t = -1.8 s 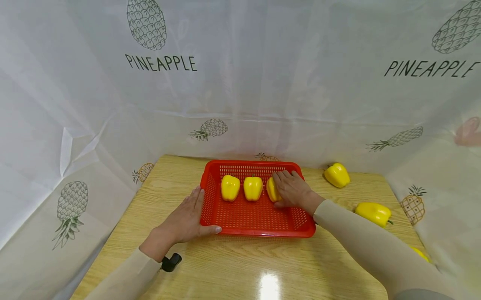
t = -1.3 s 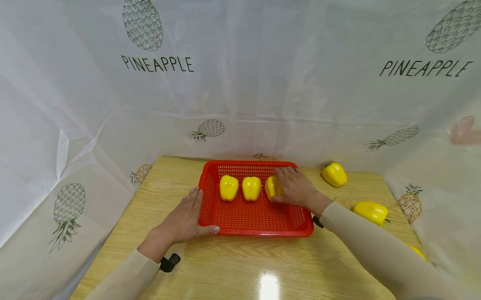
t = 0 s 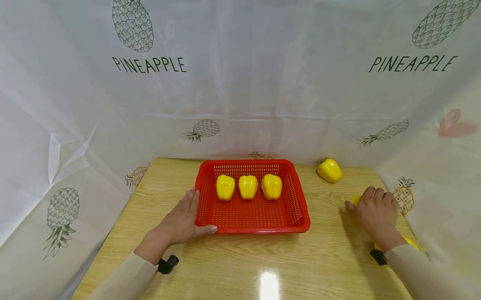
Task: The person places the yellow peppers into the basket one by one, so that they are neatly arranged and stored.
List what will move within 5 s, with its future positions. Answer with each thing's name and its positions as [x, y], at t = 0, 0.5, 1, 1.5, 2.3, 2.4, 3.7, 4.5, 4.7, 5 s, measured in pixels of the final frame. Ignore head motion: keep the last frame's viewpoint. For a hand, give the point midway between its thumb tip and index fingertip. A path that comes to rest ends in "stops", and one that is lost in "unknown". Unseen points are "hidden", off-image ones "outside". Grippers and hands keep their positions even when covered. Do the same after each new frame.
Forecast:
yellow bell pepper: [364, 205] [361, 204] [357, 204] [357, 203] [354, 200] [354, 200] [344, 195] [336, 192] [334, 191] [330, 190]
right hand: [364, 208] [364, 210] [358, 204] [361, 205] [359, 203] [358, 203] [348, 198] [342, 195] [340, 194] [336, 193]

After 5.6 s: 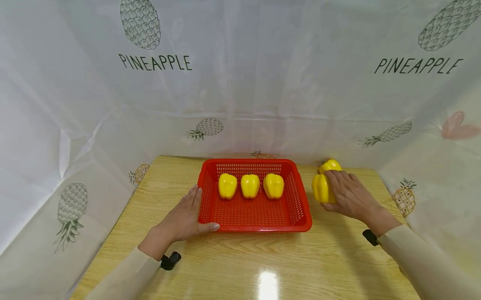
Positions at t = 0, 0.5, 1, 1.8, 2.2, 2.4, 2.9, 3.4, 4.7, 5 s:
yellow bell pepper: [323, 188] [315, 187] [302, 186] [256, 193] [240, 198] [233, 201] [227, 208] [223, 211] [225, 211] [227, 211]
right hand: [328, 190] [319, 189] [306, 188] [256, 194] [240, 198] [233, 201] [224, 209] [219, 211] stops

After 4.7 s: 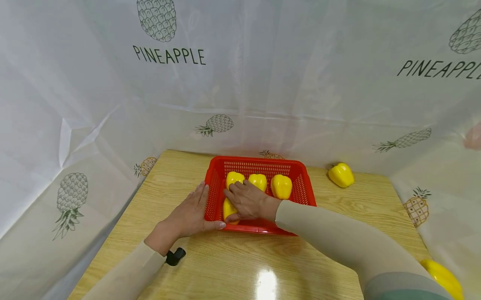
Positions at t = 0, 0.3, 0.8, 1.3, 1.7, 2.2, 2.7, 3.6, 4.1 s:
yellow bell pepper: [441, 279] [441, 279] [441, 279] [441, 279] [441, 279] [441, 279] [441, 279] [436, 273] [409, 250]
right hand: [226, 208] [228, 206] [240, 195] [272, 183] [316, 181] [373, 207] [402, 248] [423, 268] [398, 244]

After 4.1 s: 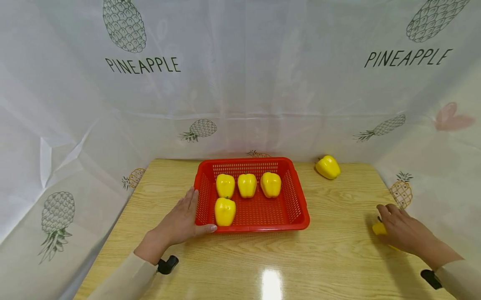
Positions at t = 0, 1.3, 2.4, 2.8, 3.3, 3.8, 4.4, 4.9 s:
yellow bell pepper: [386, 232] [365, 219] [349, 200] [340, 191] [328, 183] [312, 177] [276, 185] [259, 196]
right hand: [383, 228] [372, 222] [351, 201] [343, 193] [331, 184] [315, 179] [279, 185] [259, 196]

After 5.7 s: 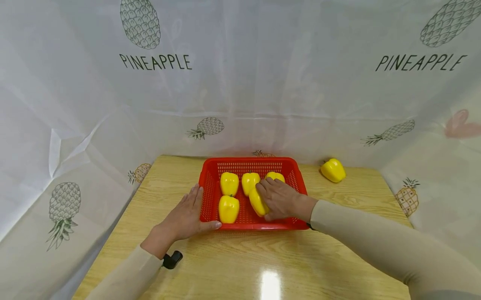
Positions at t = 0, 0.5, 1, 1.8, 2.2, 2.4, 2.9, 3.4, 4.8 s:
right hand: [262, 204] [258, 209] [256, 211] [257, 212] [258, 212] [257, 212] [259, 207] [269, 192] [335, 168]

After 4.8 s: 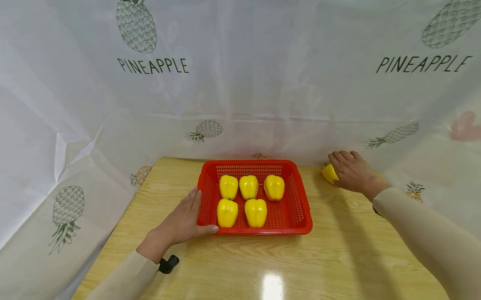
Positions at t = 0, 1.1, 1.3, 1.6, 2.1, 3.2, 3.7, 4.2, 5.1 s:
right hand: [336, 171] [341, 173] [340, 174] [344, 174] [347, 177] [344, 178] [344, 178] [342, 179] [333, 180]

